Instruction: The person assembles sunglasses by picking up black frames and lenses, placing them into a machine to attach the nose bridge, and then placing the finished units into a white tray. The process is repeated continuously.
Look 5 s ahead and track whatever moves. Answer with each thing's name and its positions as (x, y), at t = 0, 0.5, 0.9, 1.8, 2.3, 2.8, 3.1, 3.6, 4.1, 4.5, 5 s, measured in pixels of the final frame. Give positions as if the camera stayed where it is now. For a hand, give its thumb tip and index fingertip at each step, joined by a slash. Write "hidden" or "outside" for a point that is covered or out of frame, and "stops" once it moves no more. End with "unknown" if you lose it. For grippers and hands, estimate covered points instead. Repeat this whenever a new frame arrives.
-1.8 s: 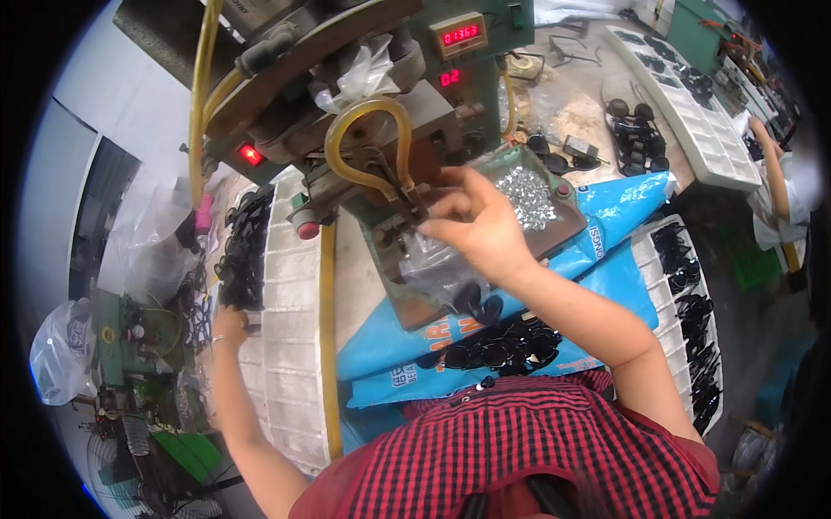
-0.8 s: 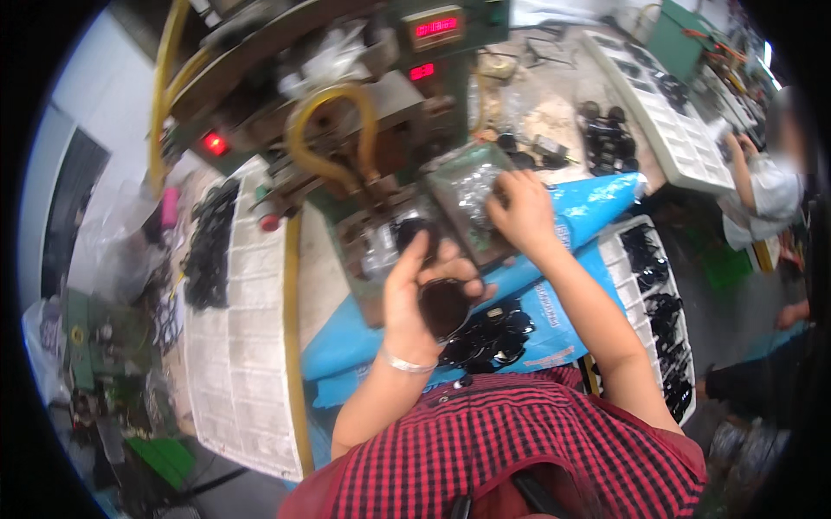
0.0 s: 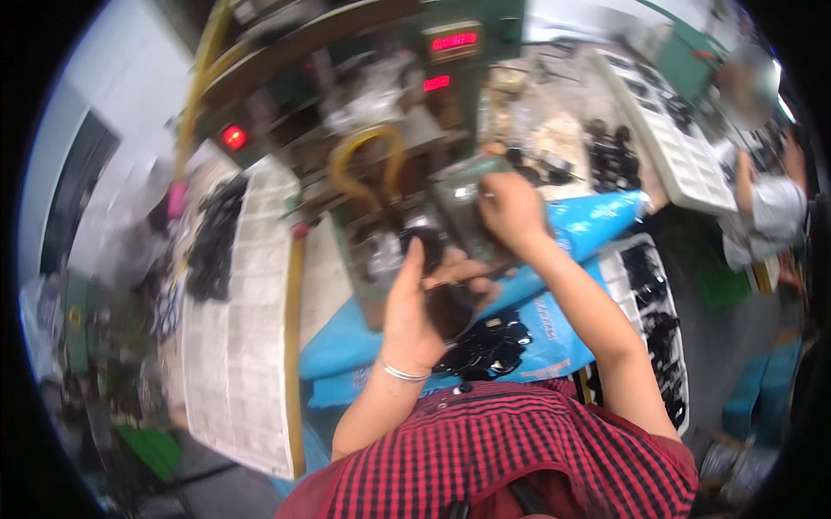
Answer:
black sunglasses front: (438, 279) (447, 281) (442, 283) (291, 273) (258, 211) (365, 350) (437, 359) hidden hidden hidden hidden
bunch of black sunglasses fronts: (493, 343) (493, 343) (493, 343) (493, 343) (493, 343) (493, 343) (493, 343) (472, 350) (465, 351) stops
left hand: (414, 243)/(455, 262) (418, 315)/(430, 312) (404, 294)/(441, 304) (277, 271)/(317, 262) (247, 215)/(274, 202) (377, 352)/(376, 350) (432, 378)/(421, 369) (430, 367)/(401, 350) (444, 359)/(434, 350) (434, 364)/(421, 352) (430, 357)/(420, 349)
right hand: (489, 195)/(489, 187) (520, 219)/(519, 209) (423, 217)/(431, 172) (403, 230)/(412, 185) (408, 225)/(418, 184) (523, 264)/(514, 237) (532, 347)/(526, 316) (490, 344)/(485, 304) (475, 355)/(473, 332) (481, 373)/(475, 346) (483, 366)/(477, 337)

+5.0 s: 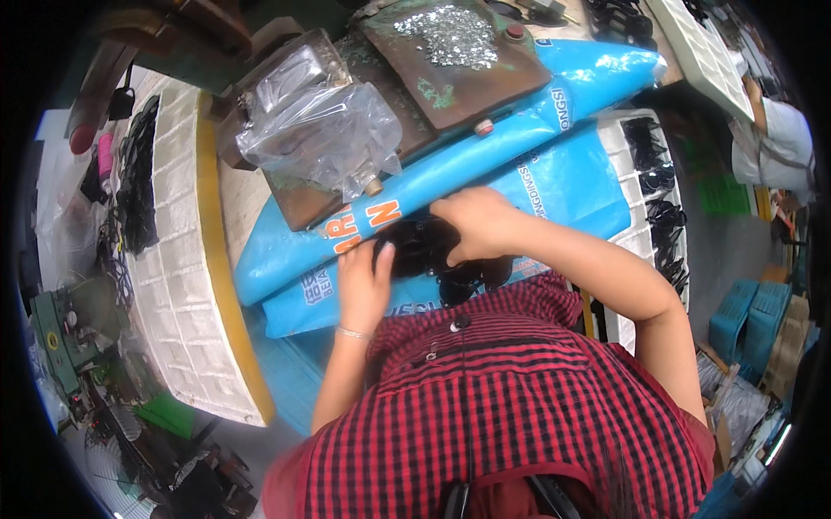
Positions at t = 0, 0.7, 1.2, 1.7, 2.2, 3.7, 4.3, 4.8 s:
bunch of black sunglasses fronts: (428, 247) (510, 186) (559, 172) (651, 189) (705, 31) hidden hidden (687, 0)
bunch of black sunglasses fronts: hidden (451, 243) (451, 243) (451, 243) (451, 243) (508, 205) (500, 199) (487, 217)
left hand: (388, 249)/(376, 240) (452, 205)/(454, 187) (520, 210)/(510, 181) (615, 182)/(614, 170) (702, 70)/(694, 13) (436, 209)/(432, 187) (441, 182)/(435, 171) (380, 272)/(365, 243)
right hand: (457, 257)/(445, 219) (526, 203)/(523, 171) (571, 178)/(558, 157) (658, 187)/(649, 174) (710, 28)/(704, 27) (534, 225)/(512, 171) (514, 218)/(512, 187) (501, 229)/(497, 205)

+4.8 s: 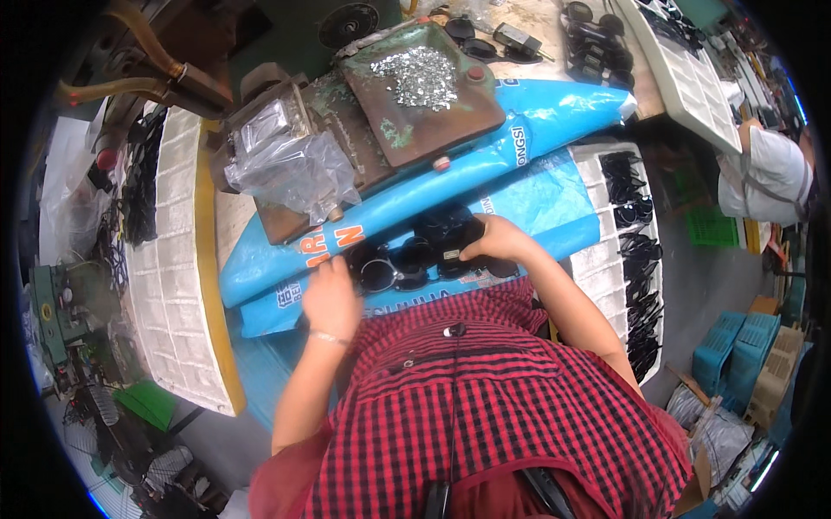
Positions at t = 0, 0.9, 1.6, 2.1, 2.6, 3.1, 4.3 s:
bunch of black sunglasses fronts: (454, 244) (562, 241) (700, 56) (689, 55) stops
small bunch of black sunglasses fronts: (374, 269) (434, 264) (449, 228) (404, 217) (407, 211) (713, 96) (707, 92)
left hand: (350, 289)/(337, 261) (422, 288)/(417, 268) (441, 245)/(436, 220) (404, 245)/(399, 191) (416, 237)/(408, 187) (685, 115)/(676, 82) (698, 92)/(696, 85)
right hand: (465, 256)/(465, 233) (574, 249)/(567, 238) (699, 71)/(697, 76) (694, 76)/(694, 76) (713, 90)/(711, 92) (702, 85)/(708, 99) (669, 228)/(678, 213)

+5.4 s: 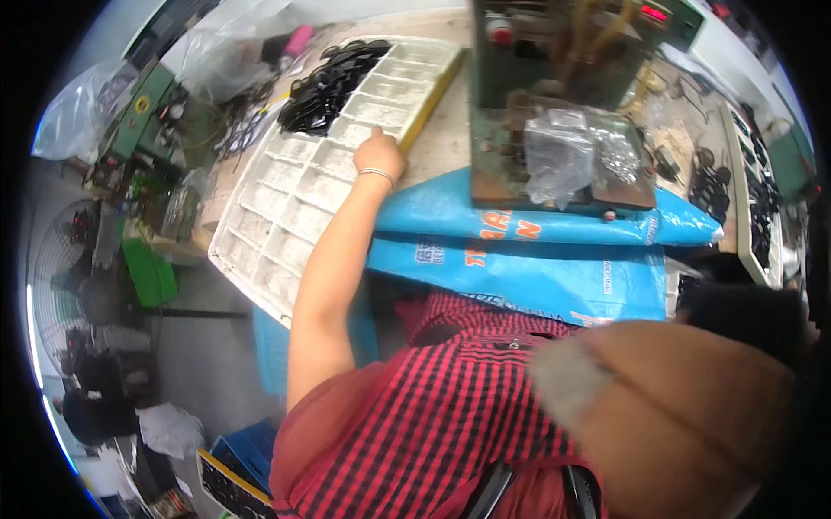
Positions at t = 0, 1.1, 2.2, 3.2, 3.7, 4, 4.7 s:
black sunglasses front: hidden hidden (580, 191) (587, 272) stops
black sunglasses front: hidden hidden hidden (347, 109) (466, 47) (504, 152) (562, 196)
left hand: (398, 154)/(392, 152) (270, 139)/(268, 128) (581, 161)/(583, 182) (360, 109)/(363, 104) (510, 34)/(495, 30) (543, 100)/(545, 105) (571, 154)/(574, 178)
right hand: (672, 412)/(670, 392) (635, 217)/(637, 200) (602, 150)/(606, 140) (609, 142)/(609, 126) (570, 120)/(581, 95) (598, 149)/(604, 124) (601, 153)/(600, 141)

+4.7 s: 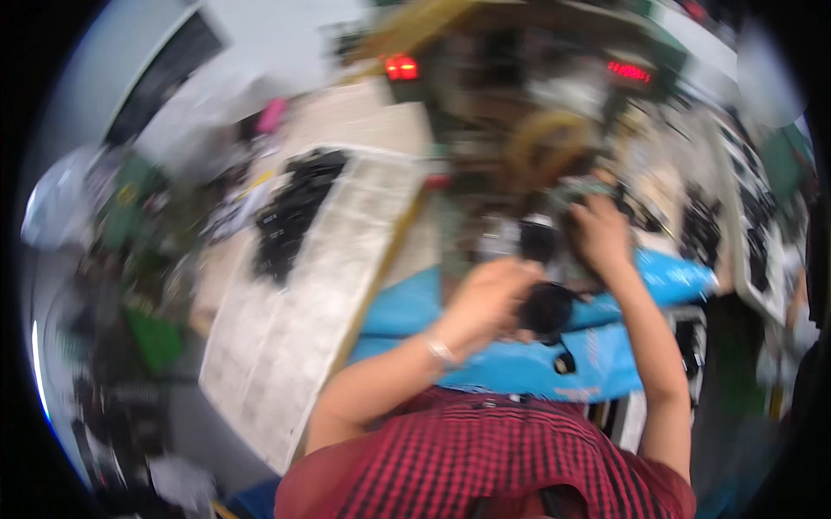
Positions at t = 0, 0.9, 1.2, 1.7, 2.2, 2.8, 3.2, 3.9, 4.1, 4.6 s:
black sunglasses front: (543, 276) (543, 365) stops
black sunglasses front: hidden (255, 261) (405, 236) (462, 200) (548, 276) (547, 281) (547, 281) (547, 281) (547, 281) hidden
black sunglasses front: hidden hidden hidden hidden hidden hidden (263, 249) (404, 180) (415, 159) (535, 282)
left hand: (534, 263)/(539, 285) (266, 258)/(262, 253) (391, 235)/(391, 220) (449, 209)/(444, 188) (535, 261)/(547, 285) (377, 250)/(371, 240) (270, 263)/(271, 252) (423, 185)/(408, 167) (433, 179)/(427, 161) (535, 266)/(543, 285)
right hand: (581, 228)/(578, 216) (606, 252)/(606, 242) (547, 219)/(559, 187) (554, 234)/(563, 196) (610, 234)/(616, 226) (618, 237)/(618, 229) (625, 254)/(625, 246) (535, 219)/(551, 186) (539, 231)/(552, 192) (603, 238)/(611, 230)

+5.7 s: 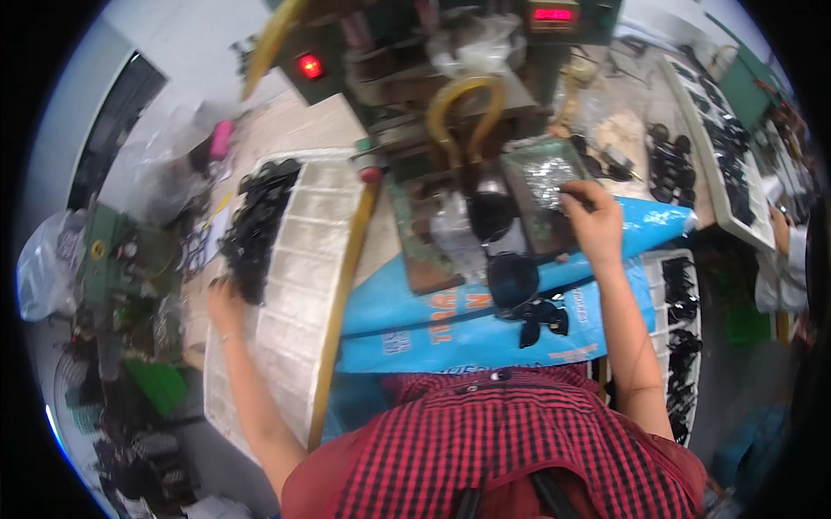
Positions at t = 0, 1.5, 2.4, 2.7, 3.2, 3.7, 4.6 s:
black sunglasses front: (236, 283) (506, 252) (495, 260) (495, 260) (495, 260) hidden hidden
black sunglasses front: hidden hidden (244, 287) (238, 291) (340, 138) (501, 263) (524, 228)
left hand: (234, 289)/(229, 276) (496, 238)/(509, 257) (239, 299)/(242, 285) (243, 300)/(243, 288) (338, 157)/(319, 139) (485, 254)/(497, 265) (288, 263)/(280, 254)
right hand: (565, 199)/(564, 187) (563, 189)/(568, 182) (580, 197)/(580, 189) (517, 193)/(513, 172) (476, 189)/(487, 145) (563, 198)/(569, 189) (555, 173)/(554, 162)

